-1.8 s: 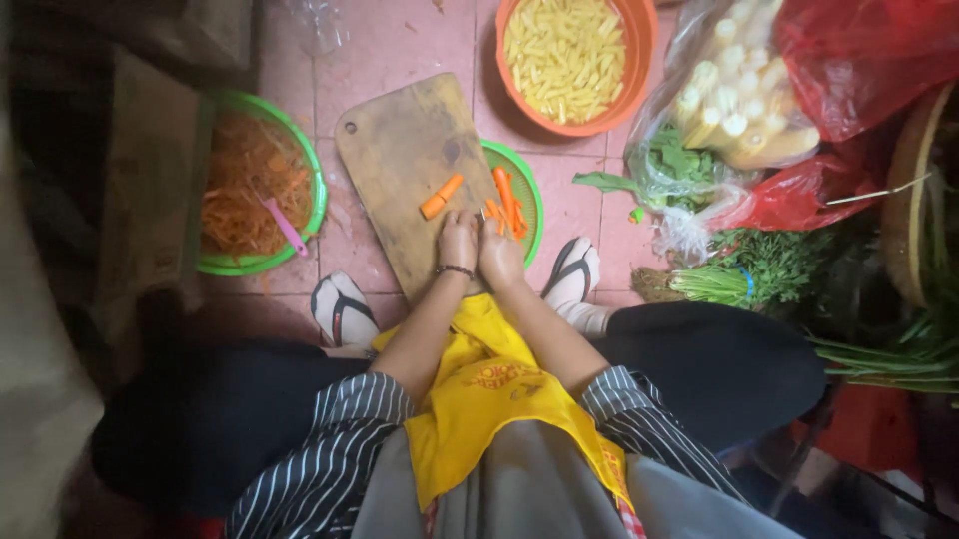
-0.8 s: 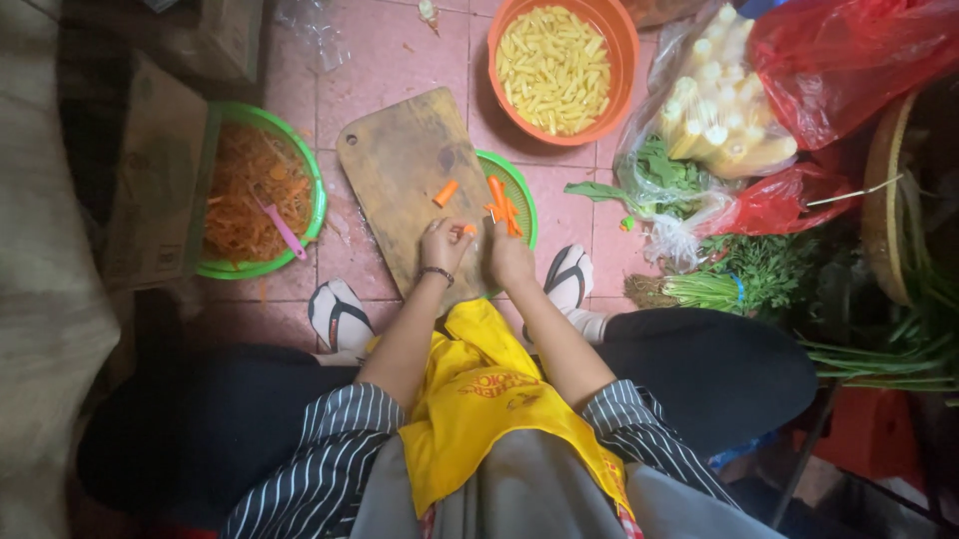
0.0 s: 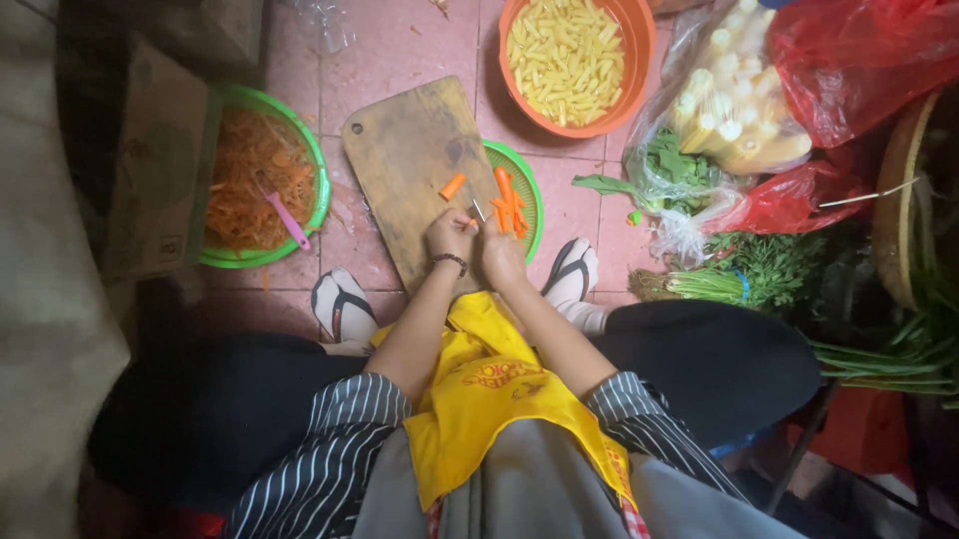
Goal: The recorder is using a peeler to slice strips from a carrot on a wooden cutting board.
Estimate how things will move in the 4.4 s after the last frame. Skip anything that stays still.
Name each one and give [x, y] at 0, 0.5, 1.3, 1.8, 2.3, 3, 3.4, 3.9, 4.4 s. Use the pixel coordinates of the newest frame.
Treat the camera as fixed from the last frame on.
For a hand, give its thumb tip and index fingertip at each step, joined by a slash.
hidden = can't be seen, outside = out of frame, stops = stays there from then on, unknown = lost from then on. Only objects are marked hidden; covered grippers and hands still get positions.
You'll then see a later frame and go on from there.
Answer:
wooden cutting board: [424, 184] [424, 184] [424, 184] [424, 184] [416, 181] [441, 181] stops
metal crinkle-cut slicer: [478, 213] [479, 211] [478, 214] [471, 218] [466, 223] [484, 215] [482, 221] [495, 216] [538, 228]
short thick carrot piece: [472, 225] [469, 224] [470, 233] [471, 240] hidden hidden hidden [483, 234] [512, 220]
left hand: [474, 226]/[468, 222] [470, 224]/[465, 221] [474, 239]/[472, 237] [465, 234]/[393, 195] [465, 233]/[399, 189] [475, 230]/[419, 180] [482, 226]/[421, 178] [482, 228]/[423, 180] [507, 212]/[513, 202]
right hand: [488, 238]/[491, 228] [494, 237]/[498, 230] [482, 233]/[492, 230] [480, 241]/[483, 236] [476, 241]/[478, 239] [485, 235]/[493, 236] [488, 242]/[491, 240] [499, 233]/[510, 230] [541, 222]/[552, 217]

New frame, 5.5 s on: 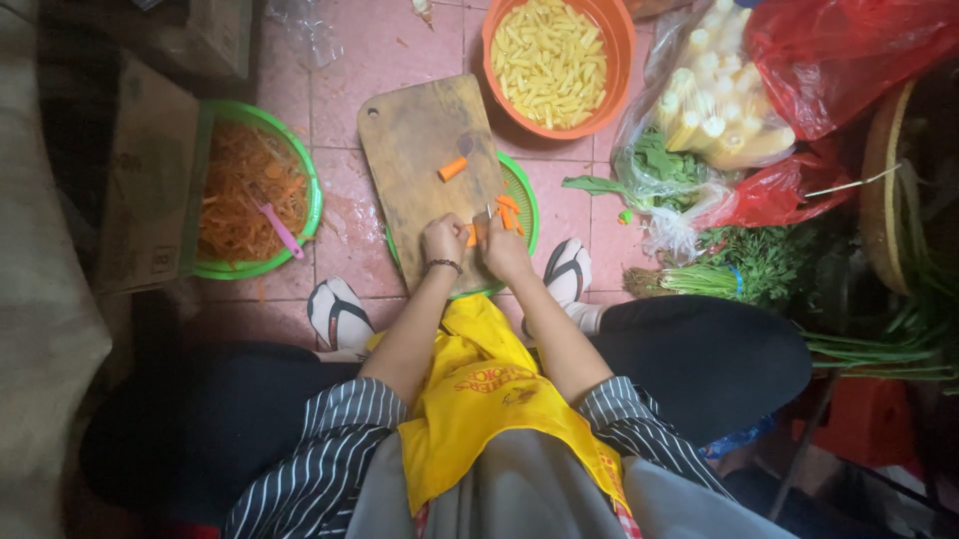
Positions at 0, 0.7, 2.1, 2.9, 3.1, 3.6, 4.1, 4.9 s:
metal crinkle-cut slicer: [484, 222] [474, 223] [476, 228] [523, 211] [518, 208] [483, 209] stops
short tapered carrot piece: [453, 168] [453, 168] [453, 168] [489, 206] [487, 224] [476, 225] [468, 227] [468, 236]
left hand: [467, 231]/[461, 230] [464, 234]/[463, 234] [461, 235]/[462, 235] [464, 208]/[468, 195] [468, 230]/[472, 217] [470, 220]/[465, 219] [470, 221]/[466, 222] [464, 237]/[459, 225]
right hand: [483, 234]/[494, 226] [476, 238]/[483, 228] [477, 243]/[486, 230] [522, 226]/[534, 224] [518, 224]/[530, 219] [495, 230]/[503, 226] [490, 235]/[491, 226] [488, 236]/[500, 211]

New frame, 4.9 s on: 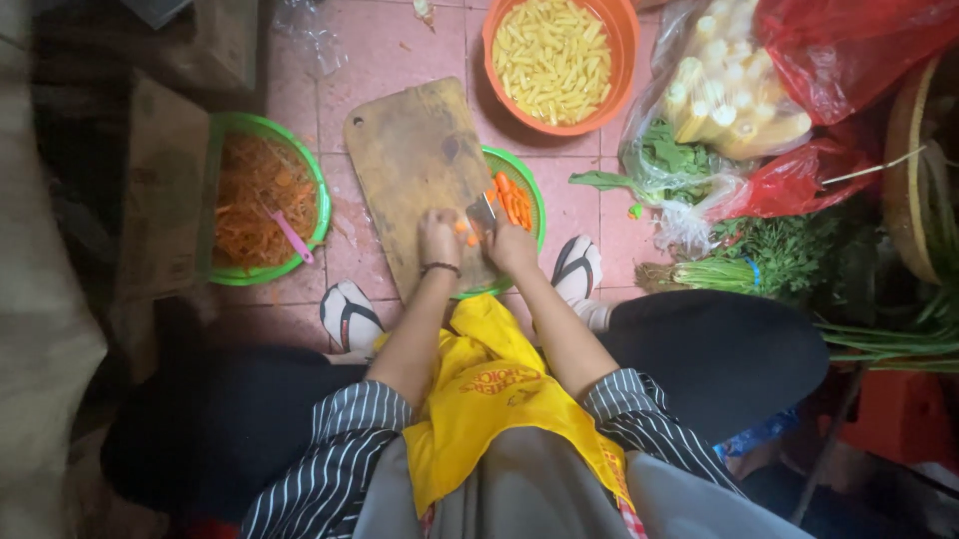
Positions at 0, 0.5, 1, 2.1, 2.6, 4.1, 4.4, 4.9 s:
wooden cutting board: [423, 187] [443, 195] [452, 193] [460, 187] stops
metal crinkle-cut slicer: [481, 213] [486, 234] [476, 230] [476, 229] [493, 225] [517, 209] stops
short tapered carrot piece: [465, 232] [476, 247] hidden hidden [480, 242] [494, 229] [502, 226] [503, 224]
left hand: [465, 236]/[459, 223] [471, 241]/[409, 197] [471, 242]/[412, 194] [471, 240]/[413, 191] [473, 240]/[415, 194] [490, 214]/[489, 206] [499, 217]/[495, 211] [503, 216]/[503, 214]
right hand: [488, 233]/[499, 208] [486, 244]/[486, 236] [479, 240]/[489, 234] [478, 239]/[488, 235] [496, 235]/[508, 228] [519, 220]/[529, 215] [516, 217]/[527, 215] [515, 224]/[522, 221]

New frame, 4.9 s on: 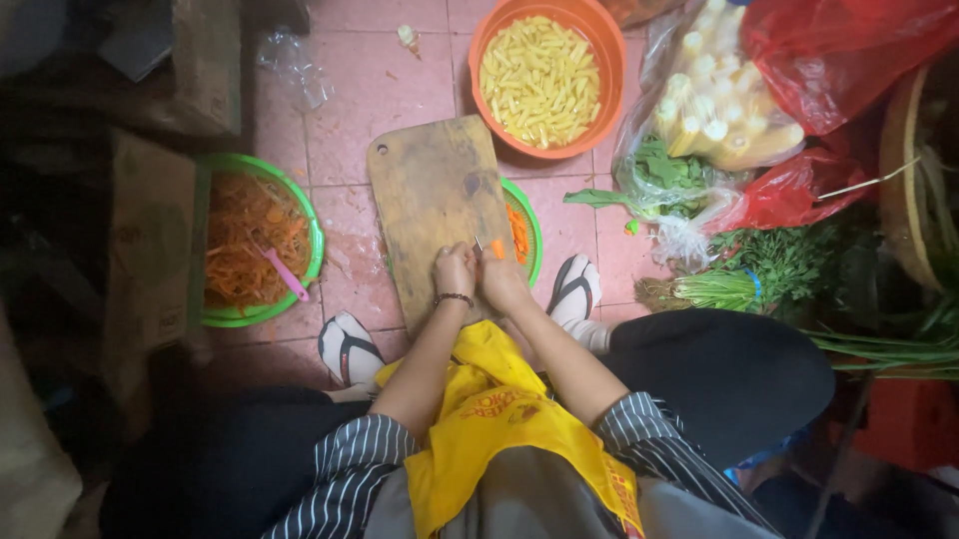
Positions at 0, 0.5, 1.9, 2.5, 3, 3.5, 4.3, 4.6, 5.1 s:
wooden cutting board: [442, 222] [442, 222] [442, 222] [442, 222] [442, 222] [442, 222] [400, 248] [400, 247] [403, 238]
metal crinkle-cut slicer: [478, 253] [476, 253] [464, 267] [472, 264] [462, 266] [468, 269] [519, 243] [490, 253] [487, 240]
left hand: [470, 258]/[470, 256] [462, 258]/[463, 257] [457, 273]/[458, 272] [446, 272]/[448, 266] [452, 274]/[453, 271] [453, 272]/[453, 274] [380, 278]/[344, 260] [383, 279]/[342, 264] [388, 267]/[346, 250]
right hand: [481, 268]/[488, 262] [478, 263]/[483, 259] [467, 277]/[473, 269] [471, 276]/[482, 270] [468, 279]/[474, 274] [470, 281]/[474, 268] [521, 250]/[532, 243] [495, 260]/[501, 249] [493, 249]/[495, 237]

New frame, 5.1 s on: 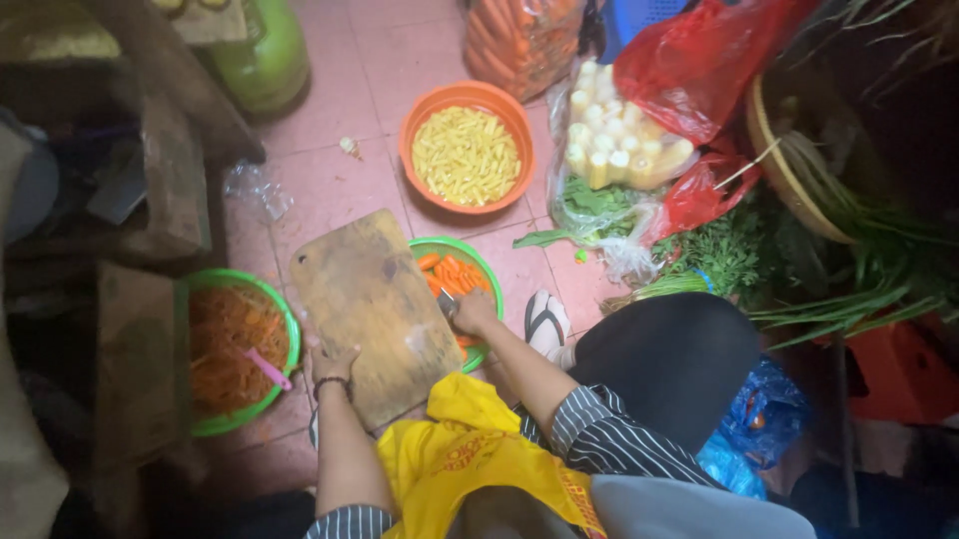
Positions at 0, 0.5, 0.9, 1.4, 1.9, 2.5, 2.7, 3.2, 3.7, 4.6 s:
wooden cutting board: [375, 316] [372, 313] [374, 315] [367, 293] [367, 293] [367, 293] [367, 293] [364, 330] [368, 324] [338, 316]
metal crinkle-cut slicer: [447, 302] [452, 297] [428, 326] [435, 309] [430, 290] [421, 295] [426, 300] [373, 429] [444, 329] [411, 312]
long peeled carrot: hidden hidden [428, 284] [403, 328] [389, 330] [386, 332] [385, 342] [363, 309] [374, 318] [412, 328]
left hand: [361, 345]/[322, 336] [360, 343]/[311, 333] [379, 345]/[363, 352] [403, 316]/[390, 290] [415, 318]/[422, 304] [418, 321]/[421, 304] [417, 331]/[416, 312] [341, 331]/[324, 317] [362, 349]/[350, 341] [382, 350]/[381, 341]
right hand: [453, 309]/[455, 298] [450, 299]/[450, 293] [430, 321]/[431, 304] [450, 318]/[452, 316] [432, 304]/[443, 302] [430, 291]/[432, 305] [427, 312]/[439, 305] [391, 433]/[374, 420] [450, 333]/[458, 333] [418, 327]/[426, 325]

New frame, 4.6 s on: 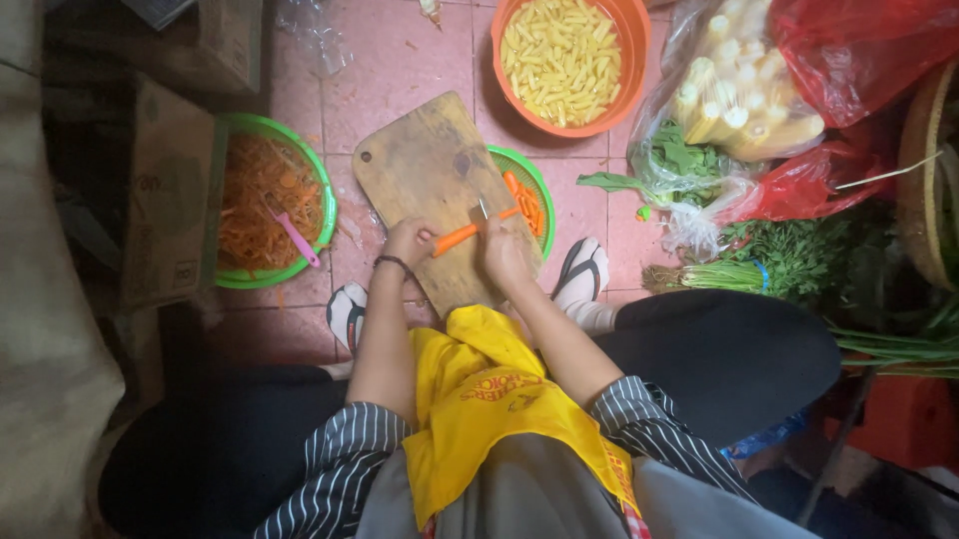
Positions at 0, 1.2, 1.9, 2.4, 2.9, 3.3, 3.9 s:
metal crinkle-cut slicer: [481, 213] [461, 226] [499, 211] [491, 230] [471, 237] [488, 232] [478, 233]
left hand: [434, 244]/[435, 234] [447, 246]/[452, 232] [449, 243]/[438, 229] [462, 254]/[460, 245] [467, 252]/[465, 243] [468, 244]/[470, 237] [470, 240]/[469, 238]
right hand: [486, 231]/[492, 231] [467, 238]/[471, 231] [514, 226]/[515, 211] [501, 243]/[512, 235] [490, 254]/[487, 243] [490, 247]/[499, 246] [485, 247]/[491, 245]

